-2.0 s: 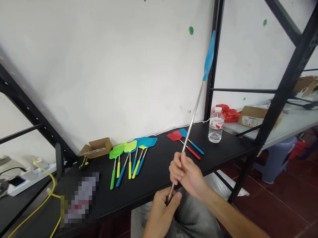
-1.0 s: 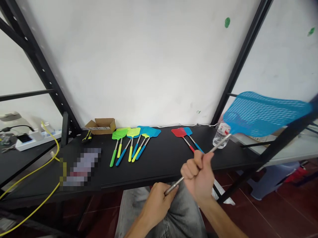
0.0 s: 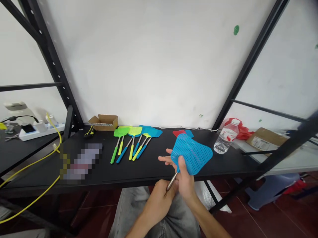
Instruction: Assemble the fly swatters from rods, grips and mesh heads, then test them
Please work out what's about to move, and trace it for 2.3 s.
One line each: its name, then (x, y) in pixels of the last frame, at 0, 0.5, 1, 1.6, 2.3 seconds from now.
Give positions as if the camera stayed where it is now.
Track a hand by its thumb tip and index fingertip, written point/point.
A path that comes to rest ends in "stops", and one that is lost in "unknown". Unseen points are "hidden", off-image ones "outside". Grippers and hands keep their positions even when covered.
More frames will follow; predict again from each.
blue fly swatter: (178, 172) (174, 161) (181, 142) (186, 142) hidden
blue fly swatter: (147, 143) (147, 143) (147, 143) (150, 140) (176, 159)
left hand: (179, 181)/(170, 196) (178, 167)/(171, 178) (182, 147)/(174, 138) (152, 146)/(148, 143) (181, 162)/(181, 167)
right hand: (184, 155)/(170, 151) (172, 157)/(160, 154) (200, 141)/(197, 137) (201, 139)/(195, 139) (186, 146)/(177, 147)

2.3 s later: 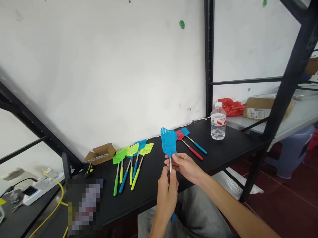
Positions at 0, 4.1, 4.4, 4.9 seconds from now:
blue fly swatter: (170, 169) (161, 164) (171, 178) (167, 176)
left hand: (175, 172)/(178, 175) (167, 199)/(170, 213) (172, 214)/(177, 235) (167, 186)/(172, 194)
right hand: (173, 154)/(166, 158) (160, 172)/(156, 190) (188, 139)/(178, 139) (172, 152)/(170, 151)

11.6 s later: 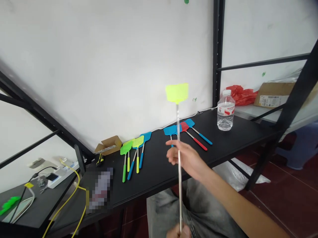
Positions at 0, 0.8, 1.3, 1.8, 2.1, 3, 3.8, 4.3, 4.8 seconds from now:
yellow-green fly swatter: (179, 159) (168, 163) (186, 166) (161, 157) (163, 143) stops
blue fly swatter: (143, 149) (143, 149) (143, 149) (143, 149) (143, 149) (154, 148) (169, 173) (172, 170) (184, 160)
right hand: (177, 141)/(168, 144) (163, 167)/(166, 185) (194, 132)/(192, 129) (196, 126)/(193, 122) (203, 123)/(199, 120) (177, 142)/(172, 145) (170, 152)/(168, 161) (175, 144)/(175, 152) (195, 125)/(191, 132)

